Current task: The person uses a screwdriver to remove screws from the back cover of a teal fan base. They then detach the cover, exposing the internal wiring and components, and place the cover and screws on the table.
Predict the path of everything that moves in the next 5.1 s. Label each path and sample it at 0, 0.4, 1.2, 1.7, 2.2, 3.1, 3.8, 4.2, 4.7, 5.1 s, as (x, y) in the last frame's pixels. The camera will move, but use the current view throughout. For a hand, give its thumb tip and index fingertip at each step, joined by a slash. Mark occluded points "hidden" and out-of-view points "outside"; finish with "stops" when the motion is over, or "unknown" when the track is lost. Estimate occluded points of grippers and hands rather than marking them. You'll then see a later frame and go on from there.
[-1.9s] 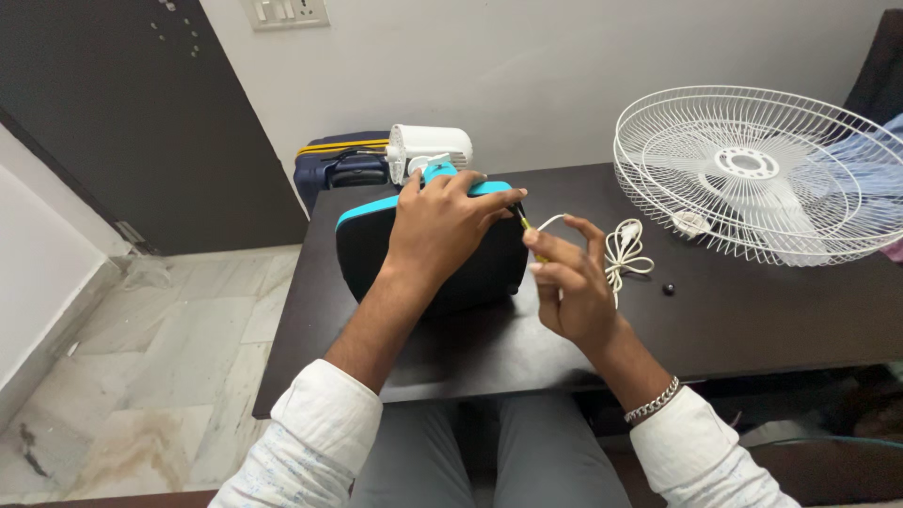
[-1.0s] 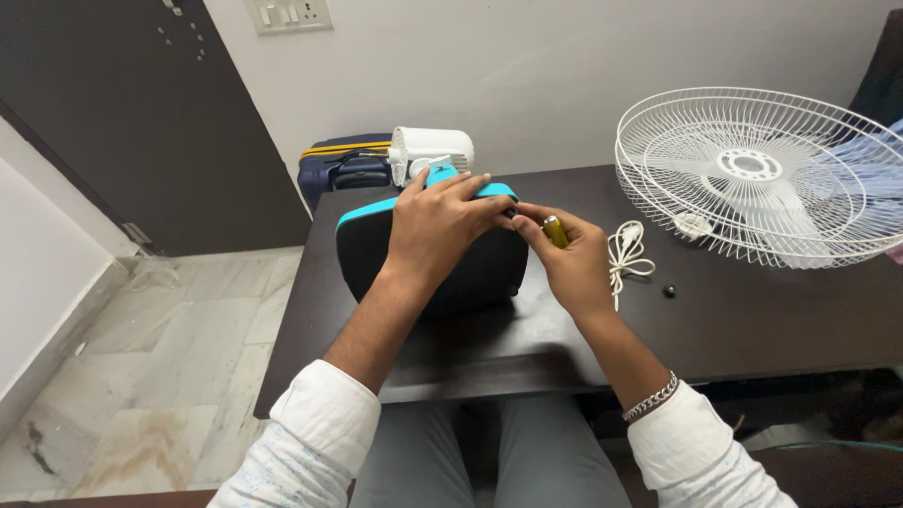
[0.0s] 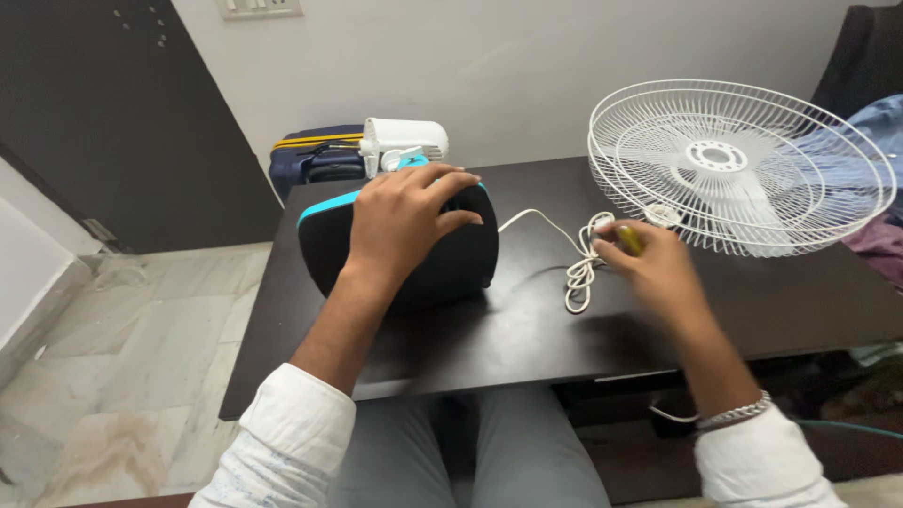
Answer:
teal and black fan base with white motor: (399, 248) (399, 242) (398, 248) (402, 244) (406, 239) (437, 236) (436, 220) (447, 209) (469, 207) (463, 212)
yellow-handled screwdriver: (629, 240) (687, 272) (698, 266) (561, 251) (521, 250) (536, 209) (503, 171) (540, 208) (580, 226) (576, 216)
small black rubber foot with screw: (584, 252) (656, 278) stops
left hand: (478, 220)/(469, 178) (481, 207)/(458, 178) (459, 220)/(442, 174) (415, 230)/(411, 165) (409, 245)/(411, 171) (400, 281)/(358, 204) (402, 230)/(401, 129) (416, 214)/(398, 163) (454, 194)/(438, 122) (444, 207)/(428, 147)
right hand: (597, 247)/(597, 240) (658, 276)/(663, 267) (656, 272)/(669, 255) (518, 265)/(529, 238) (480, 258)/(507, 241) (488, 214)/(509, 195) (460, 201)/(489, 161) (500, 202)/(516, 199) (532, 224)/(569, 175) (537, 219)/(544, 185)

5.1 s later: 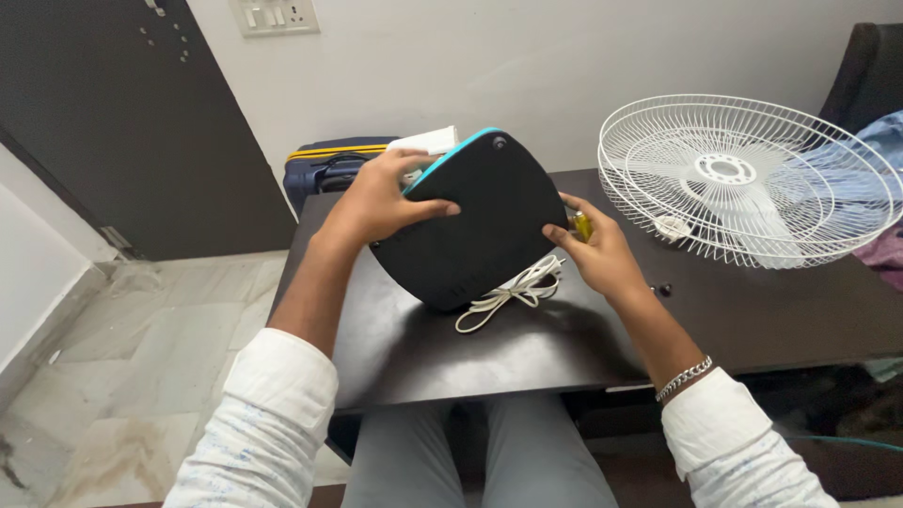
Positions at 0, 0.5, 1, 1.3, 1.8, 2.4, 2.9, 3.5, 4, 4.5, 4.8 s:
teal and black fan base with white motor: (471, 220) (470, 224) (461, 172) (464, 170) (464, 206) (489, 223) (493, 222) (498, 222) (499, 217) (499, 222) (496, 228)
yellow-handled screwdriver: (581, 226) (571, 245) (550, 262) (461, 339) (574, 188) (573, 197) (580, 201) (583, 202) (582, 202) (586, 207) (585, 215)
bundled white power cord: (514, 291) (514, 291) (494, 284) (378, 369) (323, 399) (323, 399) (323, 399) (441, 420) (342, 468) (291, 266) (263, 279)
left hand: (453, 215)/(439, 158) (424, 242)/(409, 193) (395, 180)/(382, 158) (406, 175)/(389, 151) (415, 222)/(400, 188) (397, 316)/(385, 222) (349, 439)/(318, 428) (429, 418)/(405, 386) (368, 446)/(369, 404) (299, 244)/(285, 213) (410, 214)/(374, 166)
right hand: (543, 228)/(551, 195) (540, 249)/(551, 225) (521, 288)/(536, 246) (442, 355)/(424, 338) (521, 204)/(557, 166) (534, 214)/(545, 182) (538, 219)/(553, 190) (543, 219)/(556, 190) (541, 216)/(554, 187) (543, 225)/(559, 192) (542, 238)/(560, 195)

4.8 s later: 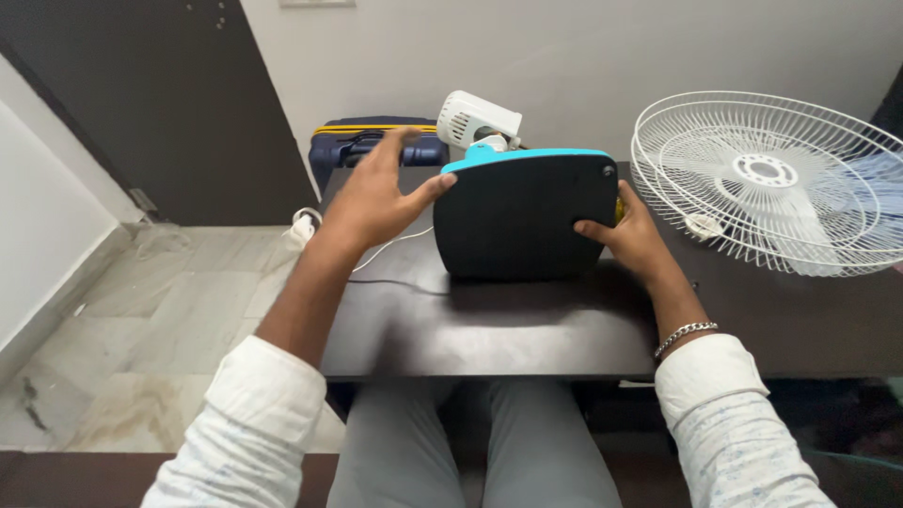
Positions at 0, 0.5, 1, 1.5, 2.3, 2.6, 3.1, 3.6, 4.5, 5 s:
teal and black fan base with white motor: (525, 214) (519, 213) (515, 211) (520, 231) (514, 233) (516, 229) (531, 208) (518, 238) stops
yellow-handled screwdriver: (619, 209) (617, 208) (615, 210) (623, 216) (608, 301) (487, 296) (477, 285) (498, 280) (469, 290) (462, 289)
left hand: (443, 190)/(411, 140) (472, 215)/(459, 154) (473, 204)/(443, 161) (472, 226)/(448, 182) (461, 230)/(442, 190) (462, 230)/(444, 188) (474, 233)/(459, 184) (460, 251)/(462, 200) stops
right hand: (572, 228)/(595, 186) (591, 213)/(591, 192) (588, 208)/(594, 202) (620, 224)/(595, 211) (614, 283)/(606, 299) (472, 296)/(491, 291) (463, 284)/(476, 278) (485, 280)/(500, 274) (455, 288)/(476, 284) (443, 284)/(466, 283)

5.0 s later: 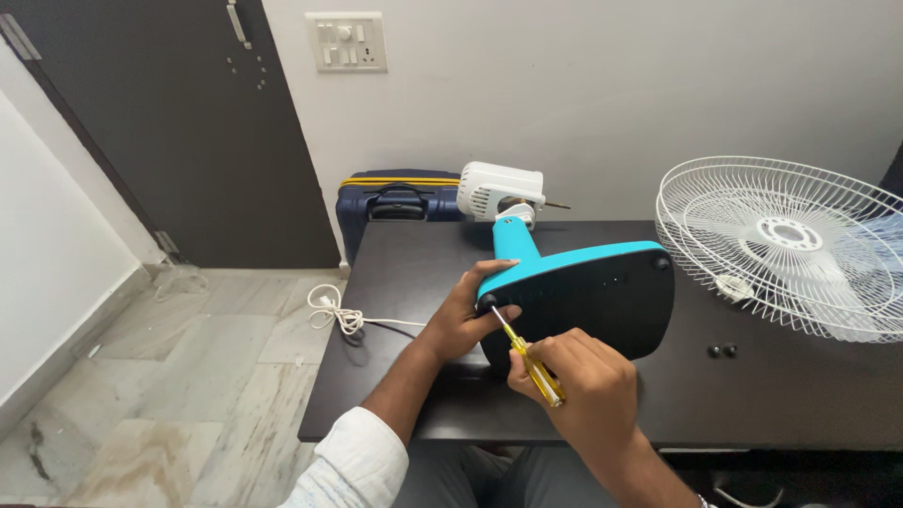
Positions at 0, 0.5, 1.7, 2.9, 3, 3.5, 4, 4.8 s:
yellow-handled screwdriver: (529, 360) (519, 364) (512, 358) (498, 328) (503, 324) (505, 358) (496, 332) (487, 353)
left hand: (518, 315)/(514, 266) (518, 314)/(514, 267) (518, 316)/(511, 269) (506, 318)/(508, 267) (492, 322)/(509, 262) (520, 345)/(510, 264) (522, 326)/(506, 267) (522, 322)/(507, 269)
right hand: (509, 354)/(533, 353) (491, 361)/(517, 355) (495, 359)/(524, 354) (519, 366)/(516, 360) (526, 363)/(522, 357) (479, 375)/(503, 355) (483, 365)/(493, 360) (470, 416)/(466, 405)

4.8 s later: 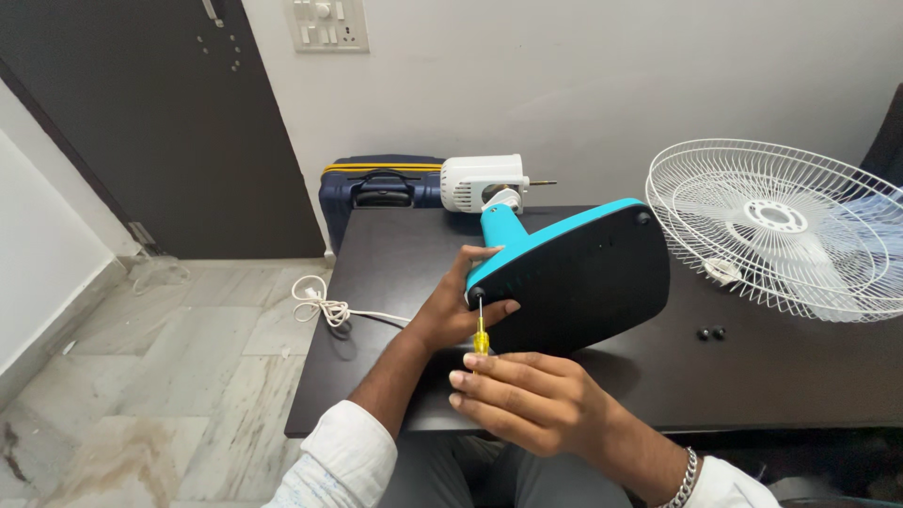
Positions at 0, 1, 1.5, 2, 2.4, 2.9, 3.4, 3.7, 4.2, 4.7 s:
yellow-handled screwdriver: (481, 341) (491, 339) (501, 339) (503, 338) (497, 341) (501, 340) (502, 339) (502, 339) (501, 338) (511, 342)
right hand: (465, 405)/(461, 394) (472, 381)/(470, 380) (478, 377)/(469, 381) (499, 369)/(498, 371) (487, 380)/(481, 376) (497, 378)/(494, 374) (500, 372)/(497, 369) (501, 376)/(498, 371) (501, 372)/(498, 369) (498, 363)/(491, 358)

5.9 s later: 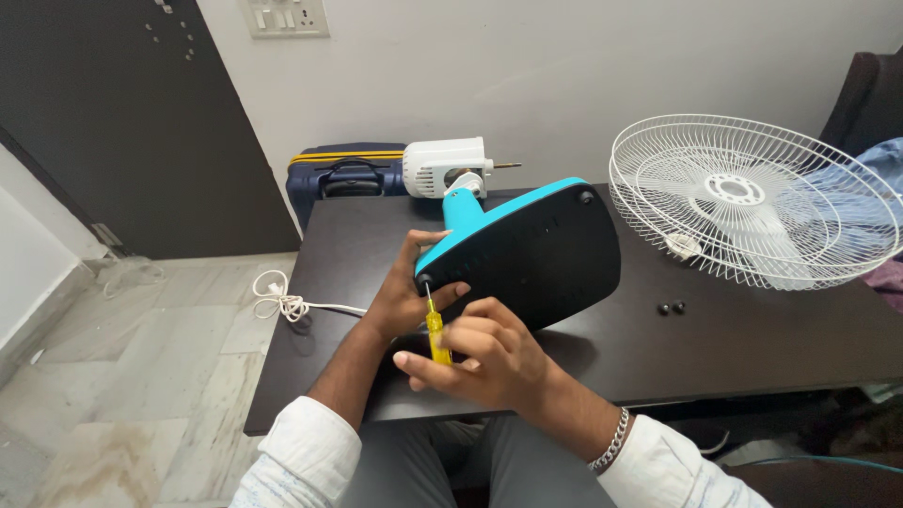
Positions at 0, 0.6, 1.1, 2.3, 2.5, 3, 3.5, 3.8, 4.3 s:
yellow-handled screwdriver: (436, 332) (429, 340) (432, 328) (484, 292) (501, 293) (542, 295) (516, 304) (548, 342) (491, 344)
left hand: (468, 291)/(450, 239) (469, 291)/(449, 239) (468, 291)/(450, 239) (465, 301)/(449, 237) (465, 302)/(449, 237) (463, 301)/(448, 237) (459, 294)/(447, 233) (448, 298)/(436, 257) (431, 296)/(426, 273)
right hand: (406, 379)/(397, 365) (413, 372)/(401, 374) (414, 377)/(409, 374) (455, 296)/(466, 278) (432, 301)/(436, 267) (443, 291)/(426, 274) (495, 282)/(481, 257) (567, 311)/(539, 304) (469, 345)/(484, 331)

